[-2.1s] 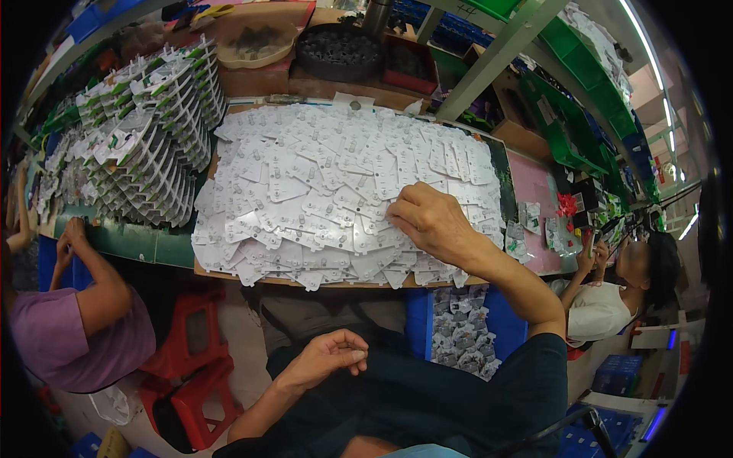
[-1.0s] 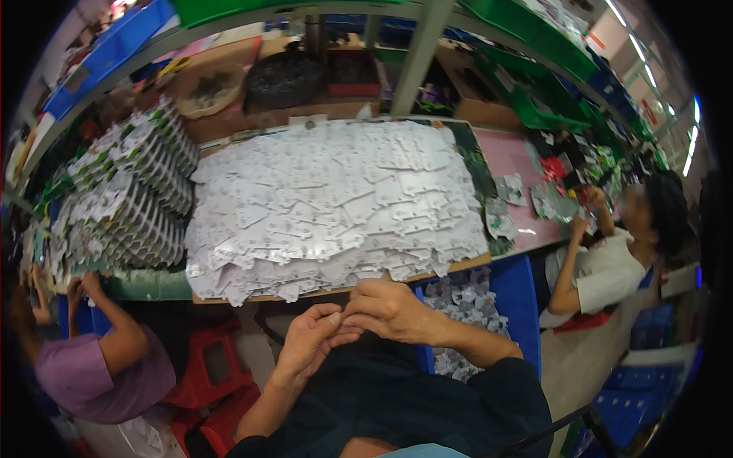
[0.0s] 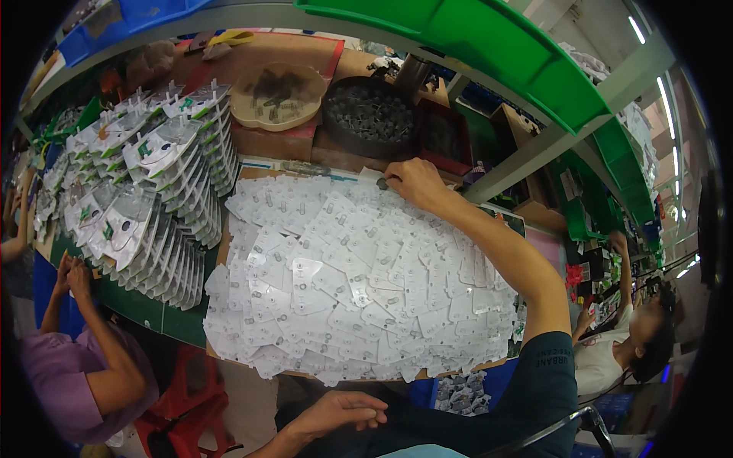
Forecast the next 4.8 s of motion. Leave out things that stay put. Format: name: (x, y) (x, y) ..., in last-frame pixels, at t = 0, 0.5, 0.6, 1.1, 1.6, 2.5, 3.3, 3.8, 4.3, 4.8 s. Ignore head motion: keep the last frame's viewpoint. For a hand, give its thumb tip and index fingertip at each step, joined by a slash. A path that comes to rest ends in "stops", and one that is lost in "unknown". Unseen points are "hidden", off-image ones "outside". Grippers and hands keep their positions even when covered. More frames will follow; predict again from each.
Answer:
bunch of small metal springs: hidden hidden hidden hidden hidden hidden (380, 386) (382, 380) (365, 379) (366, 372)
small metal spring: (385, 179) hidden hidden hidden (429, 207) (445, 338) hidden hidden hidden hidden
left hand: (370, 412)/(384, 407) (363, 410)/(371, 406) (362, 410)/(371, 407) (361, 409)/(371, 406) (364, 415)/(371, 414) (383, 412)/(381, 412) (373, 381)/(374, 387) (375, 379)/(380, 377) (366, 384)/(367, 381) (367, 373)/(368, 388)
right hand: (391, 181)/(390, 179) (386, 186)/(393, 182) (386, 185)/(394, 182) (386, 185)/(392, 181) (436, 210)/(434, 207) (452, 343)/(453, 335) (404, 403)/(404, 392) (399, 389)/(399, 382) (385, 392)/(382, 386) (389, 387)/(392, 382)

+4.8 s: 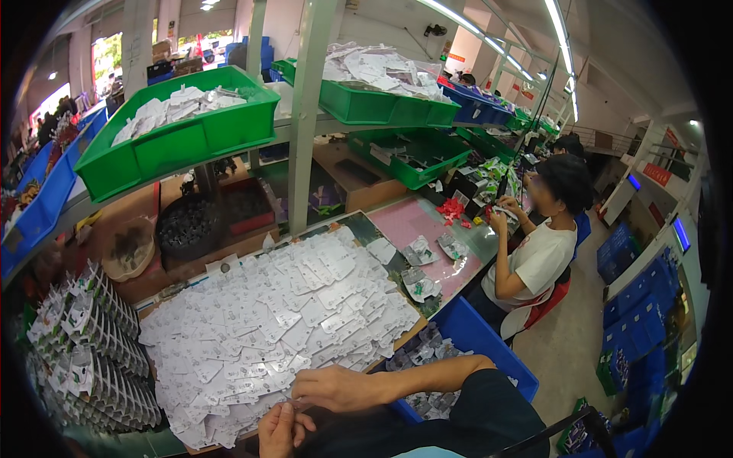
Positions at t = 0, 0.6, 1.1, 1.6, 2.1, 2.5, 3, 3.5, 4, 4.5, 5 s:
bunch of small metal springs: (287, 401) (290, 406) hidden hidden hidden hidden hidden hidden hidden (275, 368) (263, 365)
small metal spring: hidden hidden (232, 255) (247, 253) (263, 251) (278, 250) (345, 254) (332, 258) (335, 260) hidden hidden
left hand: (286, 401)/(302, 413) (283, 409)/(303, 411) (319, 428)/(331, 422) (313, 432)/(326, 426) (318, 436)/(328, 429) (329, 441)/(337, 435) (344, 438)/(355, 436) (349, 442)/(352, 436) (344, 440)/(351, 436) (260, 368)/(275, 365) (255, 373)/(266, 365)
right hand: (304, 401)/(307, 397) (297, 406)/(287, 399) (233, 254)/(235, 250) (238, 262)/(239, 258) (237, 259)/(239, 257) (284, 251)/(283, 248) (350, 255)/(349, 251) (340, 259)/(337, 256) (342, 261)/(340, 257) (289, 368)/(282, 357) (275, 363)/(273, 361)

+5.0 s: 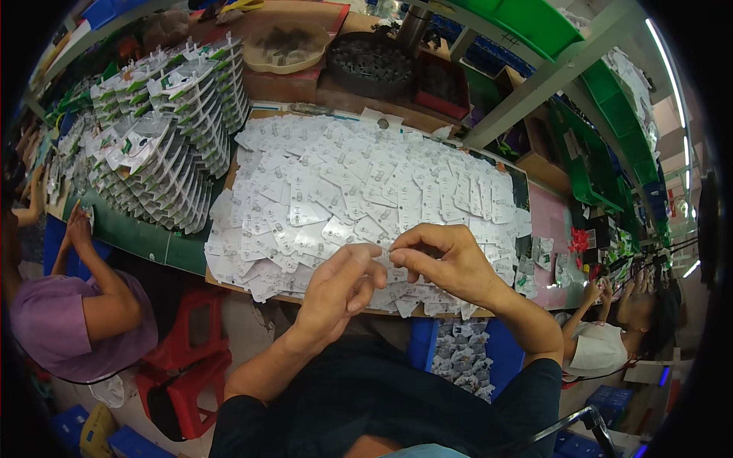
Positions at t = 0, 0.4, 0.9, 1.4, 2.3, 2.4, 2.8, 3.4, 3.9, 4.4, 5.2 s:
bunch of small metal springs: (381, 253) (380, 257) (378, 257) (377, 257) (378, 264) (379, 270) hidden hidden hidden hidden hidden
small metal spring: hidden hidden hidden hidden hidden hidden (403, 227) (395, 118) hidden hidden (519, 185)
left hand: (368, 256)/(380, 253) (372, 264)/(373, 254) (373, 262)/(374, 256) (368, 262)/(371, 254) (373, 272)/(374, 269) (376, 278)/(377, 272) (359, 269)/(366, 271) (362, 347)/(364, 351) (357, 344)/(362, 349) (359, 347)/(364, 353) (372, 362)/(372, 363)
right hand: (399, 261)/(395, 256) (392, 262)/(386, 264) (389, 262)/(382, 264) (386, 265)/(381, 264) (384, 273)/(385, 260) (388, 268)/(384, 257) (415, 240)/(408, 228) (400, 120)/(400, 113) (392, 127)/(396, 125) (391, 125)/(400, 124) (520, 187)/(518, 187)

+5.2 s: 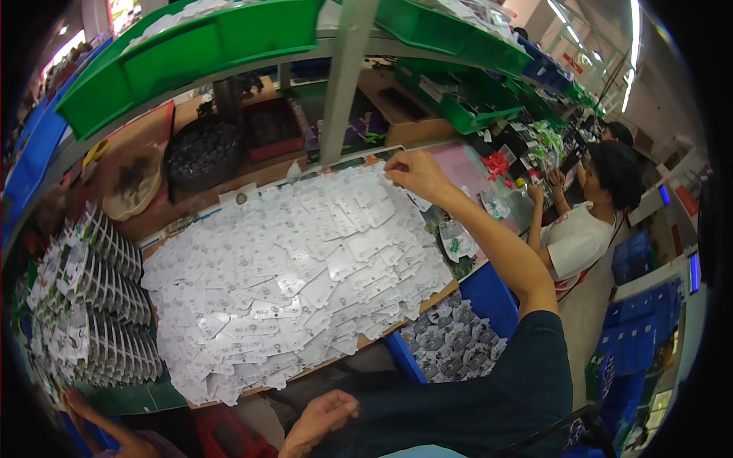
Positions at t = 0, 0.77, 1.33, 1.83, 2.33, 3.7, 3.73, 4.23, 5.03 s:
small metal spring: hidden hidden hidden hidden (244, 243) (244, 186) (245, 185) (265, 242) hidden
left hand: (352, 405)/(356, 404) (359, 401)/(361, 402) (350, 396)/(354, 396) (291, 372)/(299, 364) (291, 400)/(298, 387) (310, 401)/(316, 401) (311, 401)/(316, 402) (330, 405)/(338, 398) (284, 379)/(281, 364)

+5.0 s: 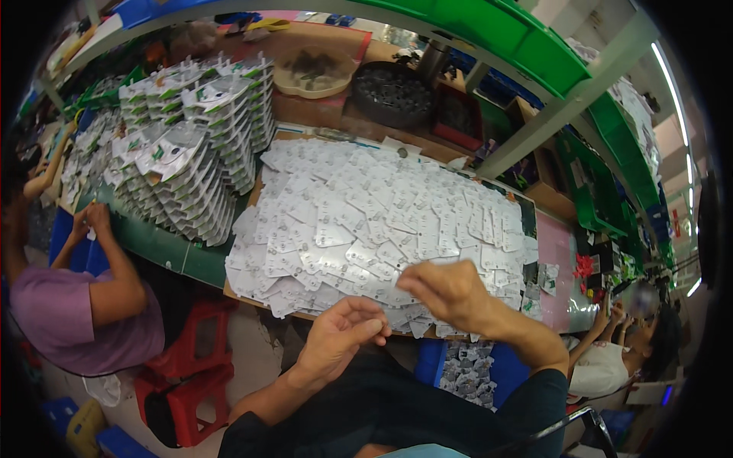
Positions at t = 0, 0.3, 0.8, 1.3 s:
bunch of small metal springs: hidden (387, 317) (381, 305) (365, 288)
left hand: (374, 324)/(377, 310) (375, 317)/(379, 303) (367, 304)/(370, 295) (354, 287)/(355, 279)
right hand: (407, 287)/(408, 280) (391, 332)/(392, 313) (402, 311)/(398, 296) (379, 295)/(374, 279)

